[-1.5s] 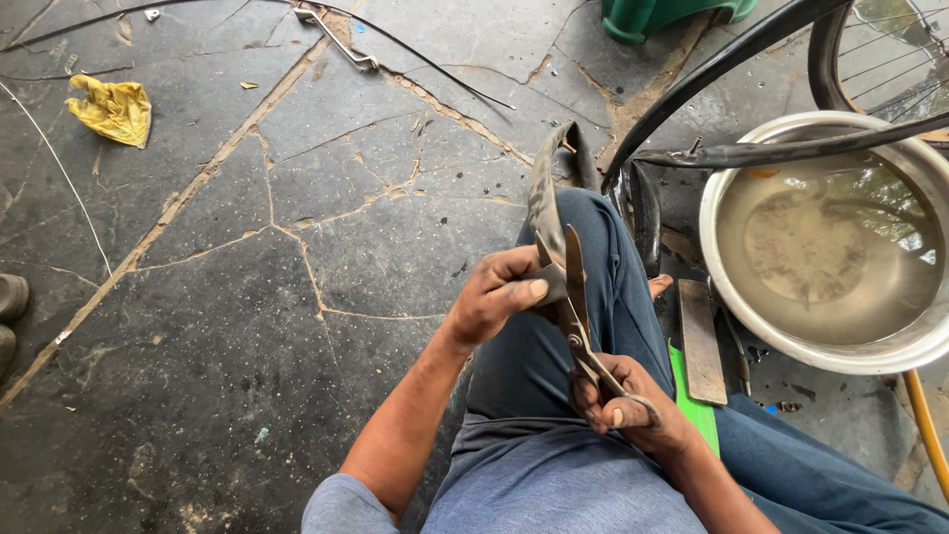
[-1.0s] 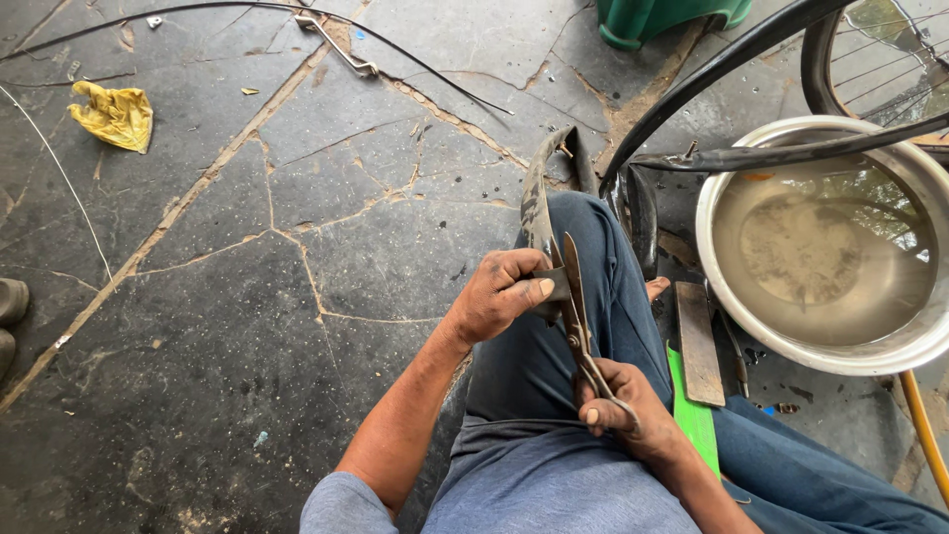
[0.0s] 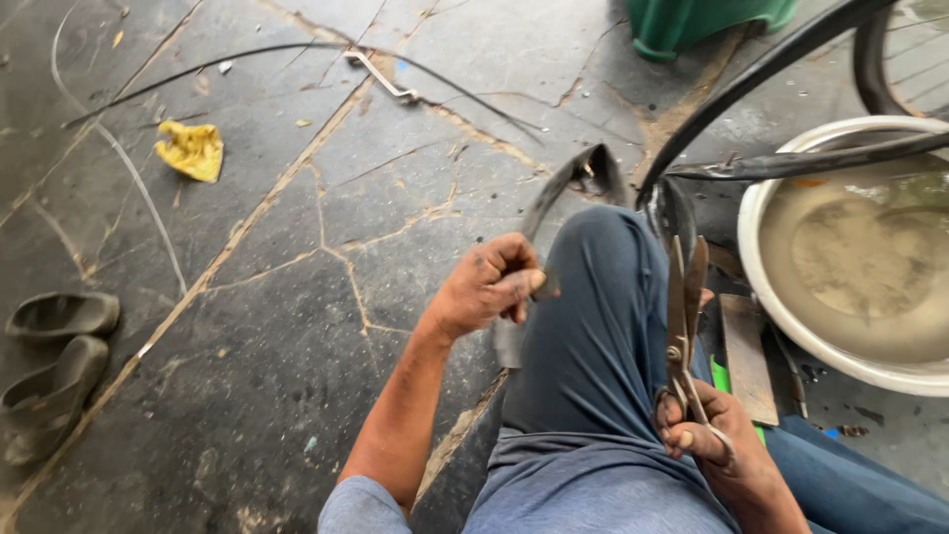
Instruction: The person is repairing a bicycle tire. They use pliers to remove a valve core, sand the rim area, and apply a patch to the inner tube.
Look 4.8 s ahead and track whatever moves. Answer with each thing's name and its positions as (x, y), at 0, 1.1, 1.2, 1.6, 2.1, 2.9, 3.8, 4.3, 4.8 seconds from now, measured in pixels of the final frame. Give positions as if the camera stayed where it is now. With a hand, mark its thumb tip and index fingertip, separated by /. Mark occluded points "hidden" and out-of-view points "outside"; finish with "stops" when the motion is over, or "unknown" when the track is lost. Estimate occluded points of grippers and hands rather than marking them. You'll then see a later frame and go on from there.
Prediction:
metal scissors: (679, 349) (700, 370) (700, 371) (699, 360) (704, 357) (879, 456) hidden hidden hidden
small black rubber patch: (546, 286) (682, 305) (685, 306) (683, 287) (683, 305) (643, 306) (653, 338) (606, 355) (657, 332)
sandpaper block with green plastic backing: (744, 371) (744, 371) (744, 371) (744, 371) (744, 371) (744, 371) (744, 371) (727, 435) (723, 446)
left hand: (538, 273)/(528, 277) (662, 308)/(686, 192) (663, 308)/(688, 190) (681, 301)/(676, 261) (679, 320)/(672, 323) (622, 311)/(627, 305) (659, 337)/(667, 329) (610, 357)/(622, 356) (657, 338)/(674, 339)
right hand: (671, 436)/(668, 418) (680, 463)/(680, 437) (679, 464)/(680, 442) (658, 437)/(668, 427) (662, 440)/(664, 416) (795, 505)/(846, 497) (825, 457)/(858, 458) (707, 404)/(738, 397) (703, 449)/(735, 431)

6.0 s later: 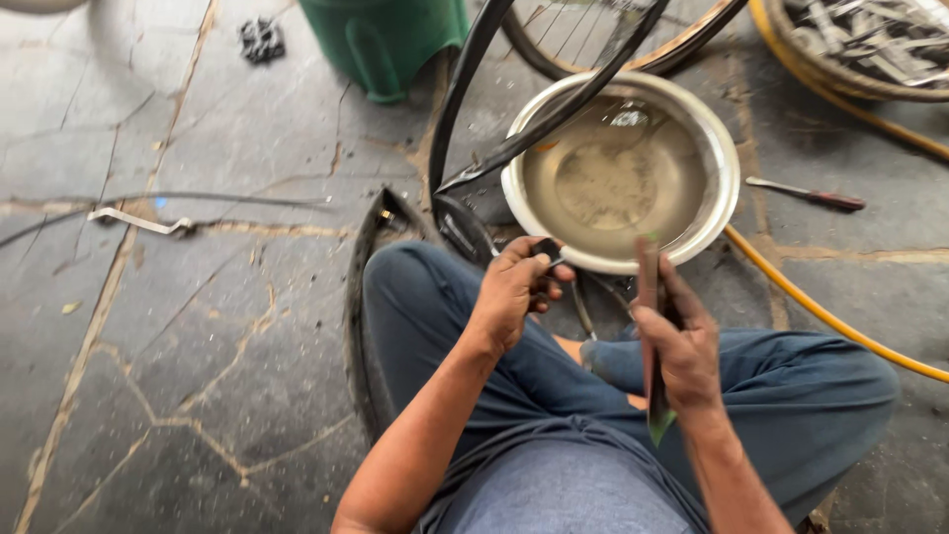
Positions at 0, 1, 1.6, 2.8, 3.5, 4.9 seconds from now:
small black rubber patch: (547, 251) hidden hidden hidden hidden (633, 288)
sandpaper block with green plastic backing: (652, 338) (652, 170) (701, 329) (677, 175) (702, 257) (841, 277)
left hand: (542, 257)/(552, 248) (593, 287)/(606, 269) (635, 292)/(650, 273) (609, 306)/(620, 296) (611, 286)/(620, 280) (626, 301)/(631, 296)
right hand: (639, 320)/(653, 272) (655, 150)/(657, 142) (697, 218)/(683, 224) (671, 168)/(655, 182) (673, 221)/(648, 234) (693, 263)/(691, 227)

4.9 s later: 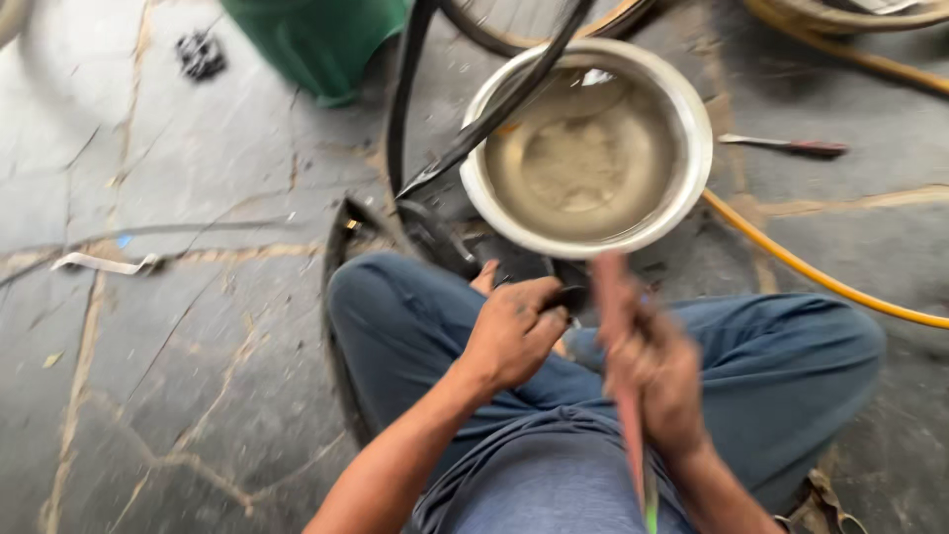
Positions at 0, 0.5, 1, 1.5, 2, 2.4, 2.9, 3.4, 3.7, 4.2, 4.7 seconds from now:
small black rubber patch: (568, 298) (571, 295) (573, 291) (576, 288) (582, 311) (578, 311) (572, 312) (566, 312) (559, 309) (547, 304) (573, 314)
sandpaper block with green plastic backing: (627, 389) (618, 331) (609, 340) (586, 334) (606, 333) (624, 346) (615, 234) (618, 242) (566, 232) (588, 211) (648, 304)
left hand: (562, 314)/(569, 306) (582, 361)/(596, 344) (559, 337)/(547, 350) (568, 312)/(581, 274) (577, 308)/(577, 300) (586, 325)/(597, 314) (587, 335)/(595, 313) (552, 331)/(562, 310) (548, 322)/(552, 312) (539, 310)/(549, 303) (562, 320)/(572, 316)
right hand: (613, 271)/(612, 229) (602, 269)/(595, 256) (605, 332)/(589, 281) (594, 294)/(587, 268) (591, 252)/(590, 218) (624, 251)/(619, 208) (649, 240)/(654, 202) (630, 188)/(633, 155) (584, 199)/(588, 165) (596, 157)/(612, 110) (634, 231)/(631, 192)

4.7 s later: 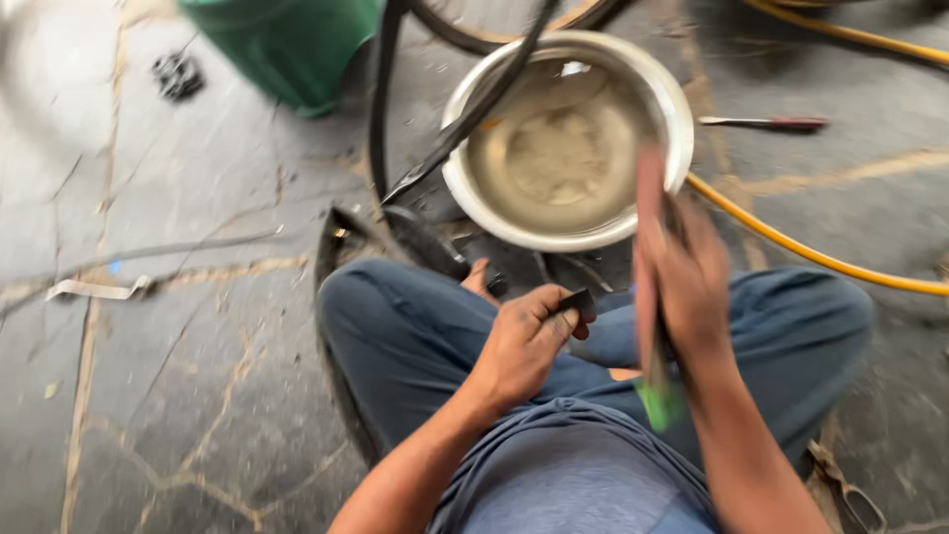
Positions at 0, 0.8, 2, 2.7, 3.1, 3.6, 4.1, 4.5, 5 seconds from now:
small black rubber patch: (577, 303) (541, 298) hidden (577, 309) (563, 336) (574, 301) hidden hidden hidden
sandpaper block with green plastic backing: (652, 289) (615, 364) (610, 351) (632, 314) (603, 351) (593, 351) (625, 383) (658, 377) (805, 320)
left hand: (566, 308)/(577, 305) (550, 311)/(563, 306) (574, 323)/(573, 317) (557, 326)/(557, 324) (552, 347)/(554, 336) (575, 322)/(580, 277) (563, 311)/(570, 288) (586, 322)/(597, 308) (654, 401)/(669, 399)
right hand: (634, 217)/(632, 177) (617, 237)/(608, 192) (629, 230)/(629, 200) (609, 291)/(609, 220) (585, 335)/(575, 270) (592, 310)/(587, 284) (595, 336)/(603, 285) (656, 269)/(661, 228) (840, 299)/(883, 256)

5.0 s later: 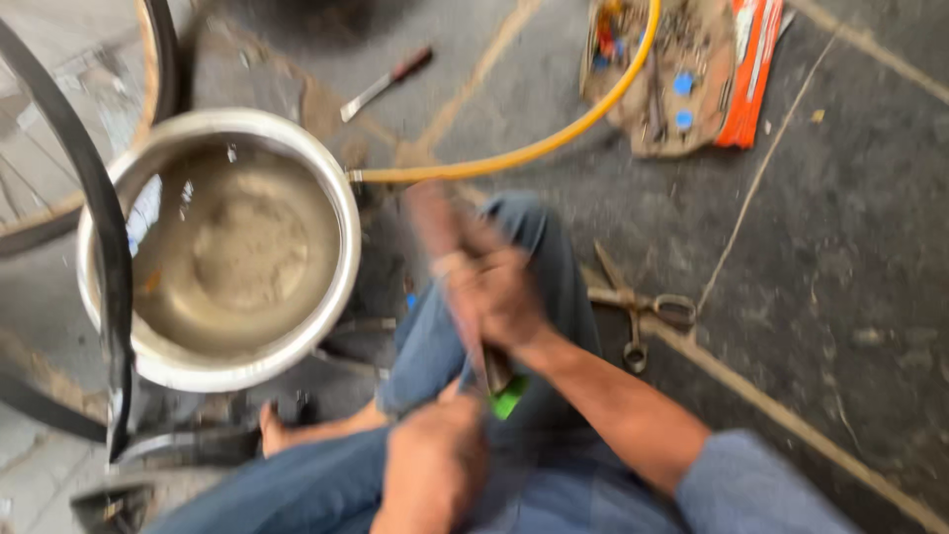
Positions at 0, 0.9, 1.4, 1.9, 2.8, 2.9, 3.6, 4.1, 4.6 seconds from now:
small black rubber patch: hidden (304, 456) (304, 474) (319, 422) (311, 468) (300, 469) (290, 449) (288, 442) (307, 429)
sandpaper block with green plastic backing: (464, 297) (636, 280) stops
red and yellow glue tube: hidden hidden hidden hidden (333, 393) (333, 395) (286, 457) (294, 387) (317, 376)
left hand: (450, 419)/(460, 406) (270, 498)/(299, 416) (195, 494)/(263, 372) (251, 403)/(300, 324) (272, 432)/(285, 395) (251, 434)/(266, 399) (238, 417)/(256, 390) (242, 412)/(256, 392) (265, 401)/(276, 378)
right hand: (464, 270)/(464, 215) (559, 112)/(578, 99) unknown

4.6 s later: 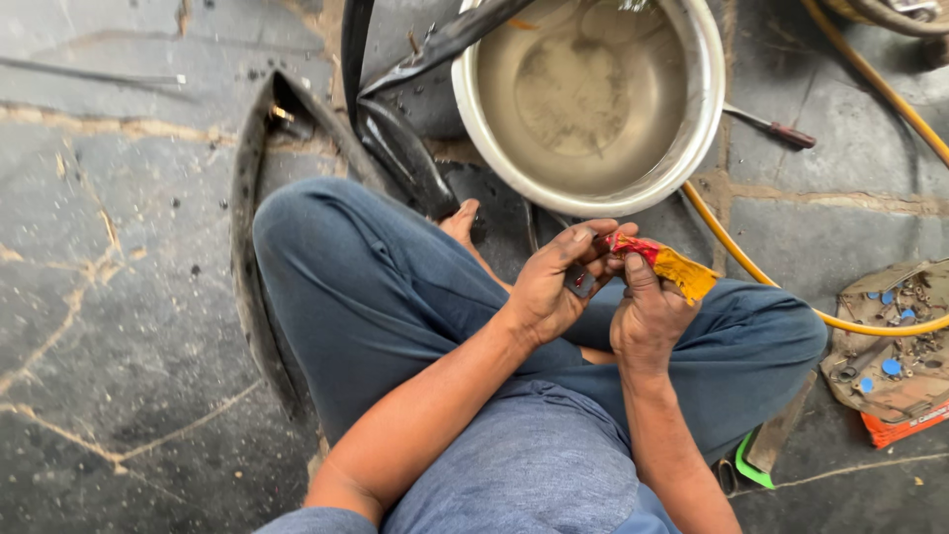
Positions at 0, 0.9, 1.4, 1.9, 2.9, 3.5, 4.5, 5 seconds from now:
small black rubber patch: (580, 279) hidden hidden hidden (520, 239) (507, 285) (512, 286) (480, 256)
red and yellow glue tube: (663, 263) outside (454, 0) outside (578, 188) (748, 242) (556, 346) (595, 316)
left hand: (584, 229)/(611, 225) (483, 167)/(501, 156) (483, 166)/(504, 154) (480, 163)/(503, 153) (495, 189)/(519, 166) (427, 236)/(518, 170) (411, 200)/(547, 160) (402, 178)/(495, 158)
right hand: (627, 256)/(630, 248) (462, 18)/outside (452, 17)/outside (448, 16)/outside (552, 188)/(556, 176) (694, 233)/(712, 186) (530, 362)/(507, 277) (562, 330)/(547, 278)

